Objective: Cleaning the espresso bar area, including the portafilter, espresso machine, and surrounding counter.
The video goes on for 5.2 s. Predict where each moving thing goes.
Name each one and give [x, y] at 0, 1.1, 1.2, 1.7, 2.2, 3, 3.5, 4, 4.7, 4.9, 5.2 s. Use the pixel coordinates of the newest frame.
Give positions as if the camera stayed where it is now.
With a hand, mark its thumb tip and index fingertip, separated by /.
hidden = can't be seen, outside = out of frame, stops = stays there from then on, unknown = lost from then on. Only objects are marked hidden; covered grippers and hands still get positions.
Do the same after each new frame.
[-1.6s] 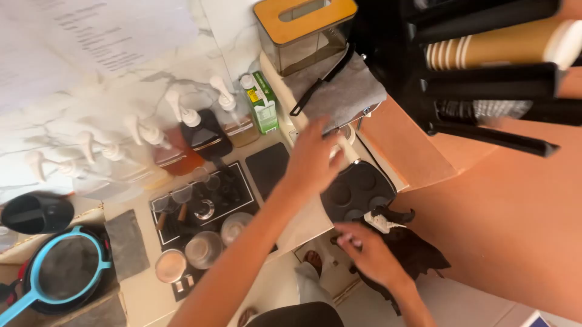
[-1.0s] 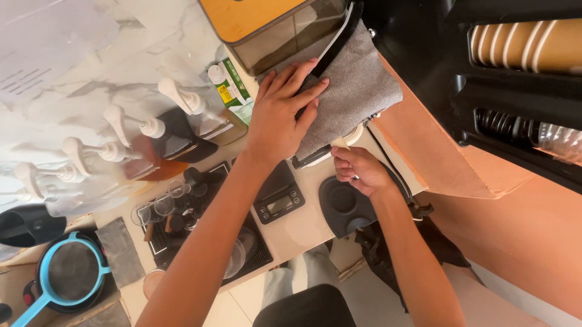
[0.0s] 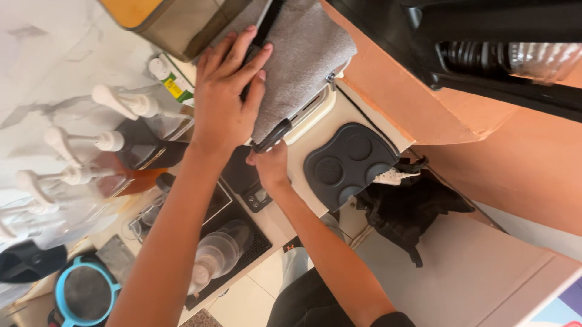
portafilter with cream handle: hidden [282, 140] [283, 140] [289, 127] [292, 121] [299, 114] [297, 121] [297, 140] [287, 147] [306, 184] [367, 260]
black-handled knife: [264, 29] [264, 29] [264, 29] [264, 29] [264, 29] [263, 11] outside outside outside outside hidden
left hand: [260, 73]/[270, 50] [259, 73]/[270, 47] [261, 71]/[271, 45] [258, 74]/[270, 49] [259, 70]/[272, 46] [251, 71]/[265, 47] [247, 71]/[257, 46] [174, 45]/[188, 2] [254, 292]/[257, 290] [313, 316]/[321, 314] outside/[353, 325]
right hand: [253, 149]/[258, 140] [272, 142]/[267, 149] [273, 142]/[269, 150] [278, 138]/[274, 148] [281, 129]/[282, 139] [290, 129]/[294, 142] [291, 134]/[293, 145] [293, 157]/[299, 169] [289, 167]/[295, 175] [312, 206]/[325, 215] [378, 285]/[391, 285]

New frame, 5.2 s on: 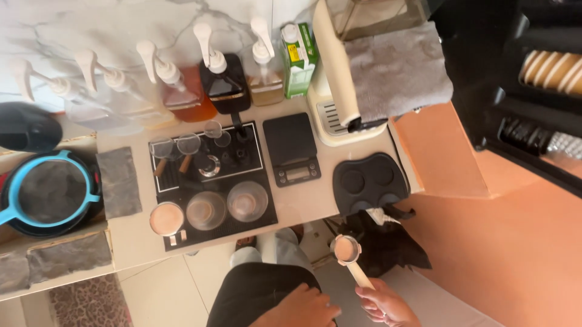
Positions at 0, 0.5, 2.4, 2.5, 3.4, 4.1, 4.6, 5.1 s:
portafilter with cream handle: [355, 267] [375, 292] [350, 294] [324, 288] [78, 237] [67, 246] [89, 235] [55, 237]
gray cleaning cloth: [397, 73] [397, 73] [443, 64] [348, 145] [106, 228] [63, 204] [43, 250] [19, 222]
left hand: outside/[330, 315] outside/[282, 325] [400, 72]/[420, 56] [309, 138]/[330, 133] [62, 221]/[71, 209] [62, 229]/[52, 217] [5, 247]/[1, 242] [8, 250]/outside
right hand: [358, 290]/[368, 294] [366, 309]/[365, 317] [349, 310]/[345, 316] unknown

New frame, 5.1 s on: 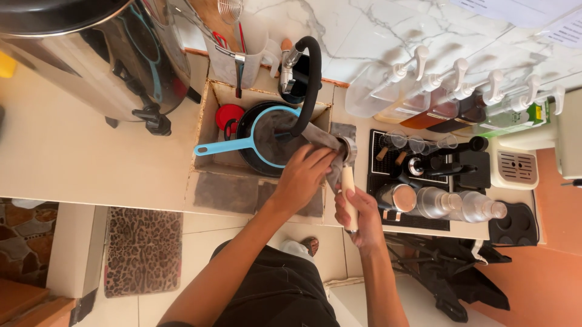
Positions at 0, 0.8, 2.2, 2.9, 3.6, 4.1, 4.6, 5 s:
portafilter with cream handle: [347, 174] [345, 165] [378, 154] [378, 165] [383, 159] [366, 158] [381, 136] [395, 128]
gray cleaning cloth: [327, 150] [317, 160] [352, 160] [352, 140] [298, 175] [294, 172] [298, 160] [302, 156]
left hand: [328, 170]/[336, 154] [313, 148]/[314, 143] [349, 155]/[358, 143] [348, 162]/[360, 142] [294, 178]/[299, 173] [286, 168]/[292, 162] [290, 155]/[295, 148] [293, 152]/[297, 144]
right hand: [350, 190]/[337, 187] [344, 183]/[350, 168] [375, 172]/[370, 171] [378, 181]/[366, 176] [383, 172]/[373, 172] [366, 169]/[359, 172] [382, 151]/[378, 152] [395, 144]/[391, 145]

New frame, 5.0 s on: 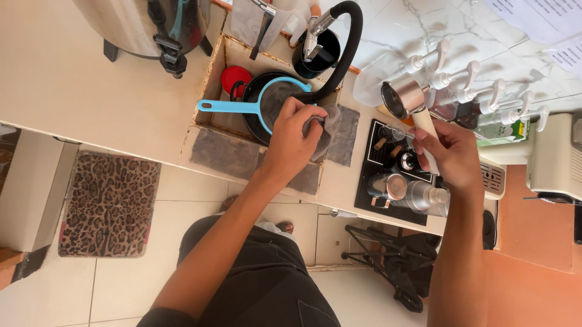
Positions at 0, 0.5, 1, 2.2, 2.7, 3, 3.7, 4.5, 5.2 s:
portafilter with cream handle: [419, 115] [403, 124] [393, 123] [401, 145] [392, 152] [378, 157] [370, 161] [366, 166] [374, 175]
gray cleaning cloth: [326, 127] [365, 112] [370, 101] hidden [404, 129] [384, 126] [362, 130] [377, 122] [392, 147]
left hand: [317, 122]/[324, 114] [357, 118]/[360, 102] [372, 127]/[372, 109] [373, 139]/[389, 134] [413, 136]/[411, 130] [392, 127]/[393, 125] [364, 129]/[363, 125] [378, 159]/[402, 138] [397, 159]/[399, 147]
right hand: [418, 131]/[412, 132] [401, 137]/[392, 140] [388, 135]/[382, 144] [399, 159]/[380, 160] [389, 169]/[368, 181] [381, 168]/[360, 171] [374, 174]/[355, 176] [367, 180]/[347, 187] [374, 180]/[354, 191]

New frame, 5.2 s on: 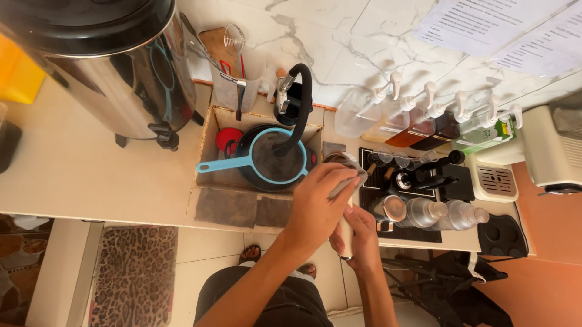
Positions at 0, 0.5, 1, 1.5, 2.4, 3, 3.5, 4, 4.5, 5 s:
portafilter with cream handle: [350, 200] [357, 197] [349, 194] [351, 193] [326, 206] [324, 209] [323, 209] [317, 210] stops
gray cleaning cloth: [346, 174] [324, 176] [338, 175] [332, 169] [325, 172] [325, 174] [328, 174] [322, 176] [320, 180] [317, 176]
left hand: [353, 184]/[350, 173] [329, 192]/[326, 182] [342, 179]/[341, 169] [317, 195]/[335, 172] [327, 181]/[329, 177] [335, 183]/[338, 179] [327, 181]/[341, 171] [321, 187]/[337, 177] [319, 192]/[335, 178] [314, 187]/[325, 177]
right hand: [351, 205]/[336, 218] [360, 209]/[344, 215] [346, 210]/[331, 220] [351, 206]/[338, 212] [323, 221]/[320, 231] [321, 226]/[320, 229] [321, 225]/[320, 225] [316, 227]/[316, 221] [315, 229]/[316, 222] [314, 232]/[317, 223]

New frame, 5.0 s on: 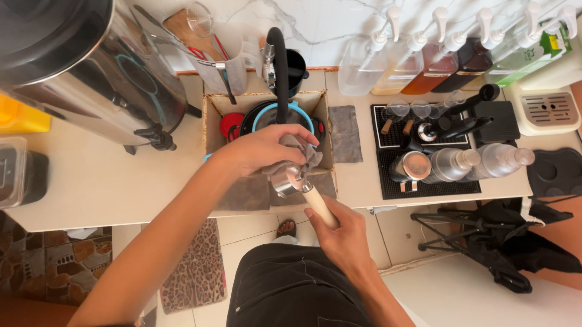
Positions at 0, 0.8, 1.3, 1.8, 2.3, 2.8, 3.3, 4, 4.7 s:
portafilter with cream handle: [307, 191] [308, 191] [318, 188] [321, 190] [317, 186] [314, 177] [315, 182] [305, 195] [315, 200]
gray cleaning cloth: [302, 152] [284, 160] [274, 143] [306, 176] [308, 176] [286, 164] [307, 172] [289, 192] [309, 186]
left hand: [300, 164]/[313, 150] [283, 171]/[289, 163] [264, 132]/[273, 116] [308, 173]/[311, 161] [305, 179]/[312, 167] [297, 184]/[297, 180] [312, 167]/[316, 159] [296, 189]/[293, 183] [309, 180]/[309, 175]
right hand: [309, 211]/[313, 200] [308, 214]/[307, 206] [317, 208]/[314, 204] [317, 211]/[317, 203] [316, 209]/[319, 197] [317, 200]/[326, 180] [317, 203]/[322, 186] [308, 210]/[309, 202] [315, 205]/[319, 191]

